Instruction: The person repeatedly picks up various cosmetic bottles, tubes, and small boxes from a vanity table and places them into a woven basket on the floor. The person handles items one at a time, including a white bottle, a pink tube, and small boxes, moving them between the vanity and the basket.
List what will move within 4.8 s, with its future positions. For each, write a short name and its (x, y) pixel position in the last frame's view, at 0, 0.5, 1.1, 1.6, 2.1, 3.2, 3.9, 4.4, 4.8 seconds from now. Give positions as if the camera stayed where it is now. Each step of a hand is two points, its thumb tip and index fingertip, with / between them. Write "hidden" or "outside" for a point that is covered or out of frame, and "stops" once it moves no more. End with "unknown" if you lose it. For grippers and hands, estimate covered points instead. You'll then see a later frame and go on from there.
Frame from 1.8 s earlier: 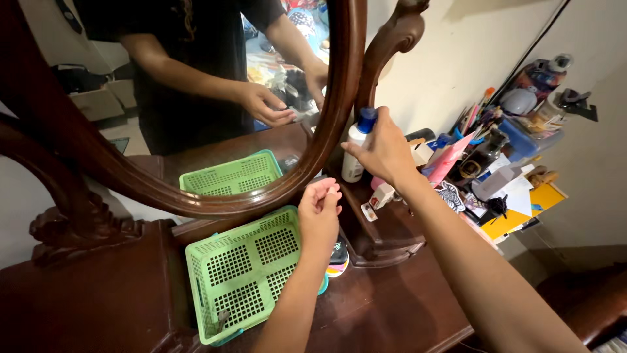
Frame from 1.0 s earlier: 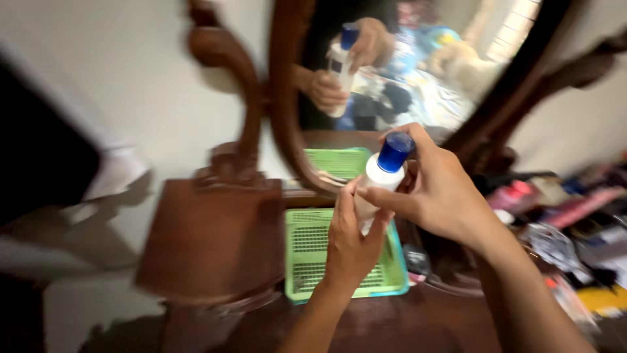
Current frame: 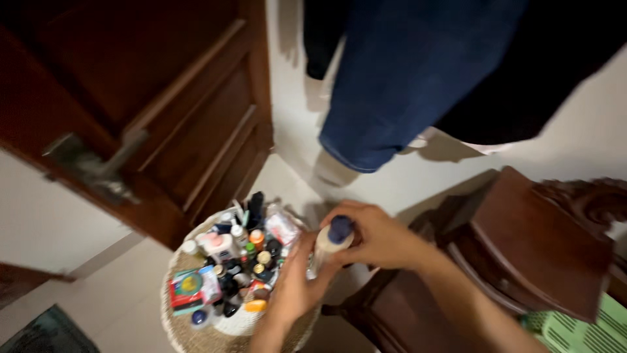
white lotion bottle with blue cap: (330, 245) (249, 319) (241, 333) (240, 333) (246, 321) stops
left hand: (334, 264)/(322, 240) (232, 332)/(227, 308) (210, 321)/(214, 307) (210, 318)/(213, 308) (203, 290)/(204, 277) (604, 246)/(614, 233) outside outside outside
right hand: (331, 261)/(324, 227) (245, 328)/(251, 303) (246, 341)/(238, 324) (250, 339)/(237, 319) (228, 320)/(230, 287) outside/(617, 276) outside outside outside

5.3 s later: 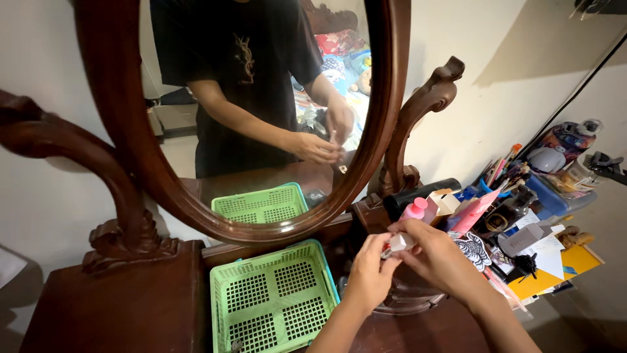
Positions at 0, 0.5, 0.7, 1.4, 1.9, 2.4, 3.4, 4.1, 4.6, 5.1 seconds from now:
small white and red box: (395, 244) (337, 266) (304, 287) outside outside outside outside outside outside hidden
left hand: (399, 257)/(393, 235) (343, 278)/(332, 265) (309, 302)/(296, 284) outside outside outside outside outside outside outside
right hand: (398, 255)/(393, 228) (382, 258)/(398, 242) (388, 258)/(400, 250) outside outside outside outside outside outside outside

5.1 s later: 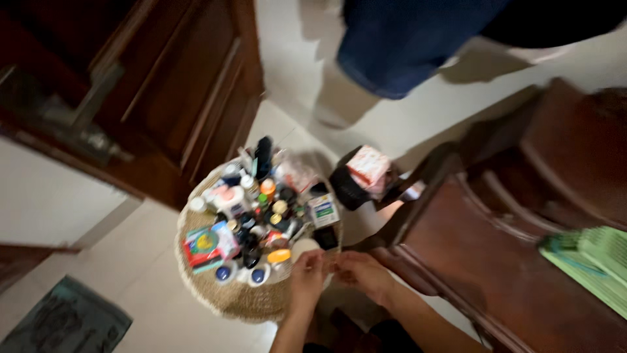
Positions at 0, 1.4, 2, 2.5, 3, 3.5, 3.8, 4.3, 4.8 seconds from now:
left hand: (320, 258)/(321, 256) outside outside outside outside outside outside outside outside
right hand: (340, 260)/(330, 260) outside outside outside outside outside outside outside outside

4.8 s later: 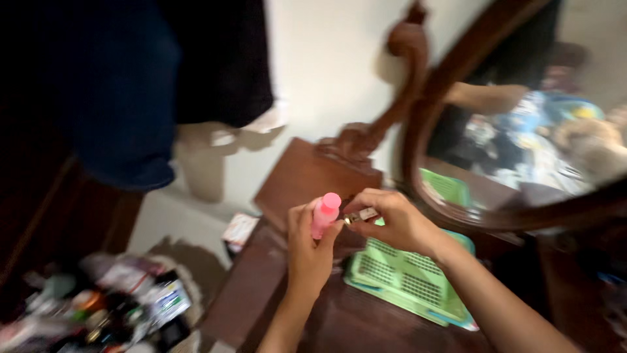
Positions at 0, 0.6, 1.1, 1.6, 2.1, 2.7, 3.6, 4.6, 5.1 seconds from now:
small pink bottle: (324, 216) (108, 303) outside outside outside outside stops
small glass bottle with white cap: (361, 216) (142, 287) outside outside outside outside stops
left hand: (338, 221)/(323, 199) (156, 299)/(128, 296) outside outside outside outside (197, 240)/(199, 227) (552, 253)/(552, 246) outside
right hand: (354, 227)/(348, 214) (168, 296)/(167, 280) outside outside outside outside (223, 253)/(224, 246) outside/(623, 300) outside

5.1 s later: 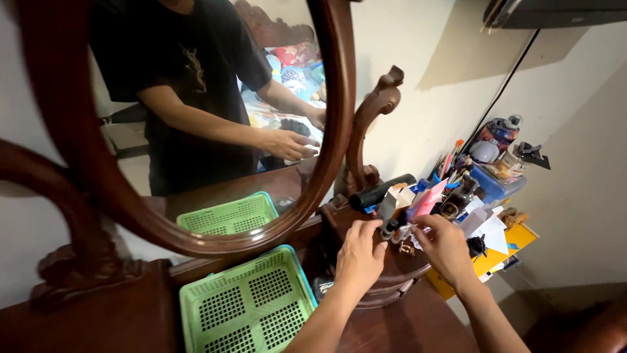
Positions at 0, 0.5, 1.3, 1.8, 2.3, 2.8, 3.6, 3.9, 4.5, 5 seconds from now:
small vial with black cap: (388, 229) (391, 228) (368, 234) (259, 276) outside outside outside outside outside outside
small clear vial: hidden (400, 233) (389, 241) (282, 279) outside outside outside outside outside hidden
left hand: (384, 243)/(379, 222) (387, 239)/(393, 216) (371, 244)/(365, 225) (271, 280)/(252, 261) outside outside outside outside outside outside
right hand: (412, 229)/(413, 219) (405, 233)/(405, 223) (392, 237)/(391, 233) (289, 268)/(290, 267) outside outside outside outside outside outside

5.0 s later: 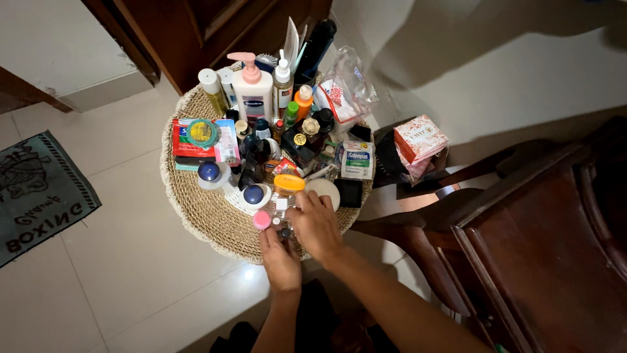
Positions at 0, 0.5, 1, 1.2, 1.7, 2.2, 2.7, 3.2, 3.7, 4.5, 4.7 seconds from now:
small vial with black cap: (285, 233) (282, 231) (297, 256) (308, 275) hidden hidden hidden hidden hidden hidden hidden
left hand: (289, 239)/(280, 226) (288, 234)/(277, 219) (322, 196)/(316, 177) (395, 159)/(387, 137) outside unknown
right hand: (293, 219)/(292, 218) (294, 220)/(289, 214) (362, 201)/(364, 190) (480, 191)/(481, 175) outside outside outside outside outside outside outside

